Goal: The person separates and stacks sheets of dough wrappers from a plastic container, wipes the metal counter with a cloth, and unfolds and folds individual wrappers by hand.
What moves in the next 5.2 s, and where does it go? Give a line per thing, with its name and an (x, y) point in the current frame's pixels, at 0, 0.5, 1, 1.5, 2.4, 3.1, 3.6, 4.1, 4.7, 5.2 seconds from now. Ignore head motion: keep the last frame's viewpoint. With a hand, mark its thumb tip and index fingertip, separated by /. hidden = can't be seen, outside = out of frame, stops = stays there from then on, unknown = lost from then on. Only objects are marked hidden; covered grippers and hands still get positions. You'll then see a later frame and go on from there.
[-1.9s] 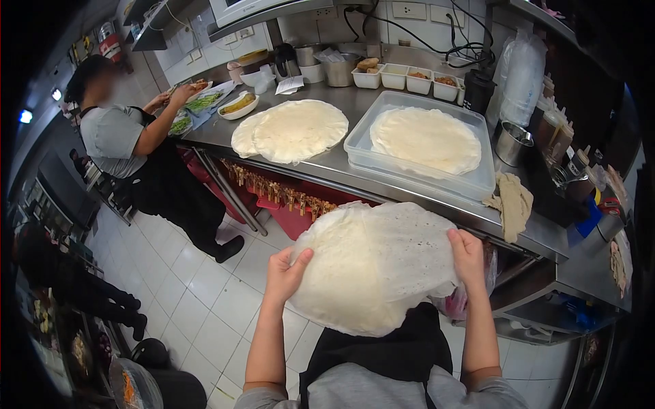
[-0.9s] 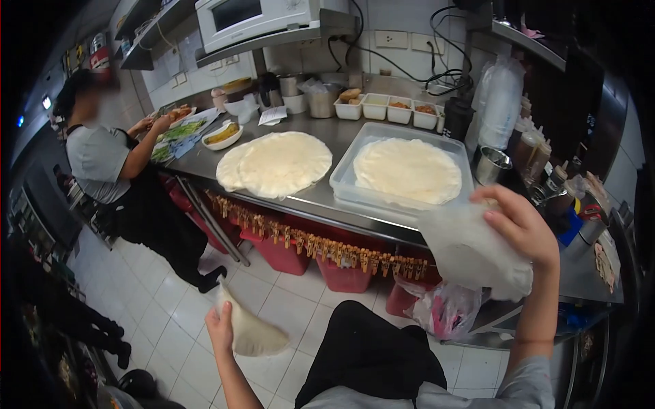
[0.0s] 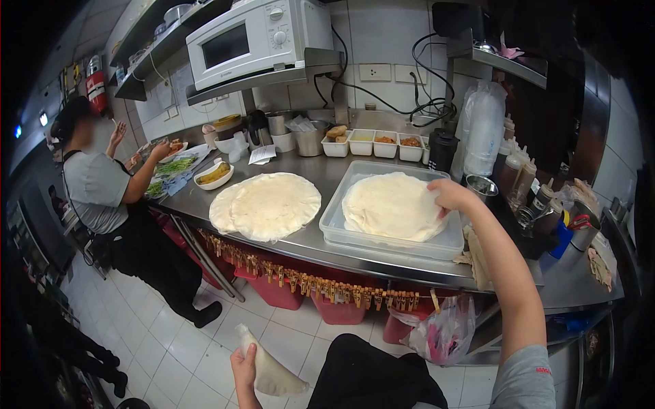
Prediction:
small stack of dough wrappers: (270, 370) (292, 360) (287, 368) (306, 324) (340, 368) (342, 369) (344, 369) (349, 365) (339, 362) (344, 341)
left hand: (253, 344)/(257, 348) (273, 338)/(277, 340) (267, 342)/(275, 344) (292, 314)/(304, 311) (365, 379)/(363, 363) (360, 375)/(361, 362) (358, 377)/(358, 362) (334, 361)/(329, 350) (335, 333)/(331, 335) (295, 325)/(294, 330)
right hand: (442, 202)/(430, 191) (370, 221)/(369, 213) (358, 200)/(367, 197) (328, 360)/(322, 327) (360, 370)/(363, 358) (361, 370)/(360, 357) (363, 365)/(363, 357) (370, 364)/(364, 354) (342, 346)/(348, 331) (377, 321)/(372, 314)

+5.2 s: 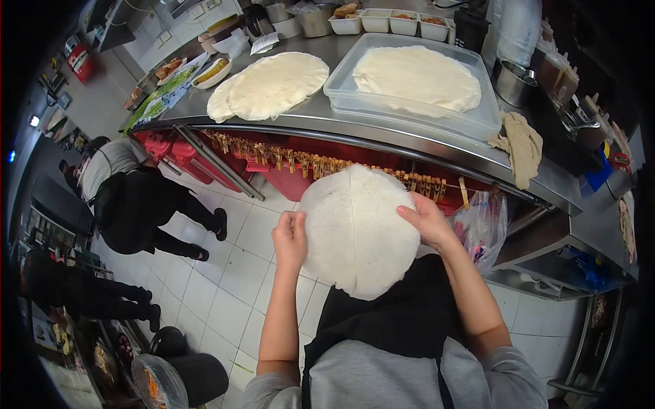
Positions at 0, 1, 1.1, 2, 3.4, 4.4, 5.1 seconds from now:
small stack of dough wrappers: (358, 231) (375, 251) (369, 250) (411, 255) (405, 235) (375, 243) (360, 231)
left hand: (301, 212)/(301, 219) (353, 239)/(346, 234) (343, 234)/(337, 234) (372, 214)/(352, 190) (349, 193)/(346, 195) (347, 218)/(346, 227) (321, 211)/(317, 200)
right hand: (397, 208)/(391, 199) (374, 216)/(381, 211) (384, 207)/(392, 206) (380, 221)/(383, 219) (415, 206)/(416, 208) (400, 212)/(403, 207) (380, 214)/(378, 207)

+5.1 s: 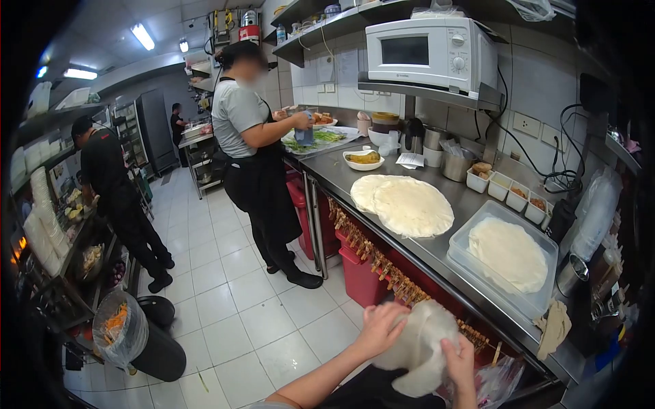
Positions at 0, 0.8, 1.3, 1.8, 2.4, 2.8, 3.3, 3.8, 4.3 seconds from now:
thin round dough wrapper: hidden hidden hidden hidden (445, 344) (483, 352) (542, 345) (551, 197) (514, 249)
small stack of dough wrappers: (422, 348) (393, 378) (382, 383) (388, 374) (392, 362) (403, 341) (349, 342) (364, 343) (341, 351)
left hand: (405, 322)/(405, 313) (396, 381)/(397, 362) (370, 367)/(361, 373) (374, 374)/(377, 348) (387, 347)/(387, 315) (378, 332)/(376, 305) (344, 311)/(341, 303) (354, 317)/(351, 311) (347, 319)/(343, 314)
right hand: (441, 343)/(441, 338) (379, 350)/(384, 341) (380, 363)/(385, 353) (399, 346)/(404, 341) (482, 331)/(483, 332) (537, 336)/(533, 336) (571, 323)/(568, 330) (571, 160)/(572, 157) (536, 260)/(536, 259)

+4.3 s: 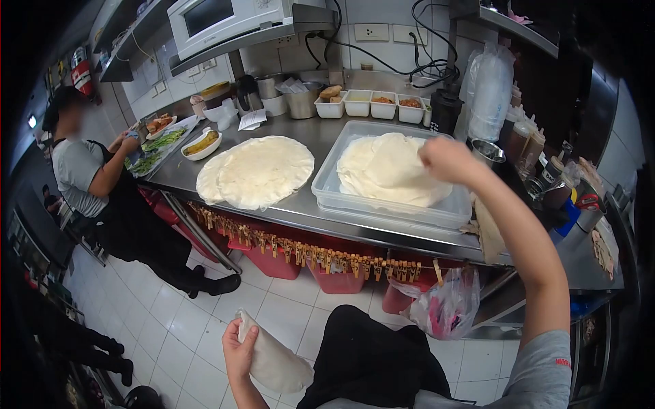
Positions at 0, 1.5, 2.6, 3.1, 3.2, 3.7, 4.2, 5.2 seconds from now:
small stack of dough wrappers: (273, 360) (297, 357) (298, 367) (298, 365) (298, 365) (317, 343) (350, 336) (344, 335)
left hand: (255, 327)/(250, 322) (287, 329)/(284, 323) (290, 339)/(286, 332) (292, 337)/(289, 331) (294, 335)/(291, 329) (282, 299)/(277, 280) (359, 359)/(351, 337) (359, 341)/(361, 343)
right hand: (431, 164)/(430, 163) (364, 186)/(367, 172) (362, 192)/(360, 150) (352, 178)/(356, 150) (353, 194)/(353, 162) (365, 282)/(360, 275) (379, 320)/(373, 316) (373, 323)/(372, 326)

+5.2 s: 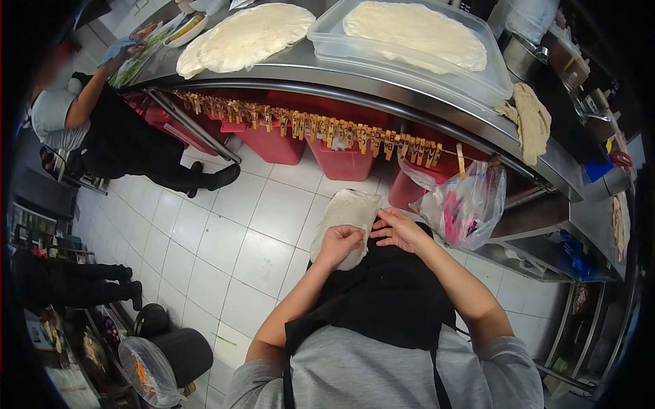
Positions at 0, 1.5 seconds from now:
small stack of dough wrappers: (345, 224) (341, 205)
left hand: (362, 232)/(364, 235) (348, 208)/(352, 191)
right hand: (380, 211)/(378, 216) (365, 198)/(346, 200)

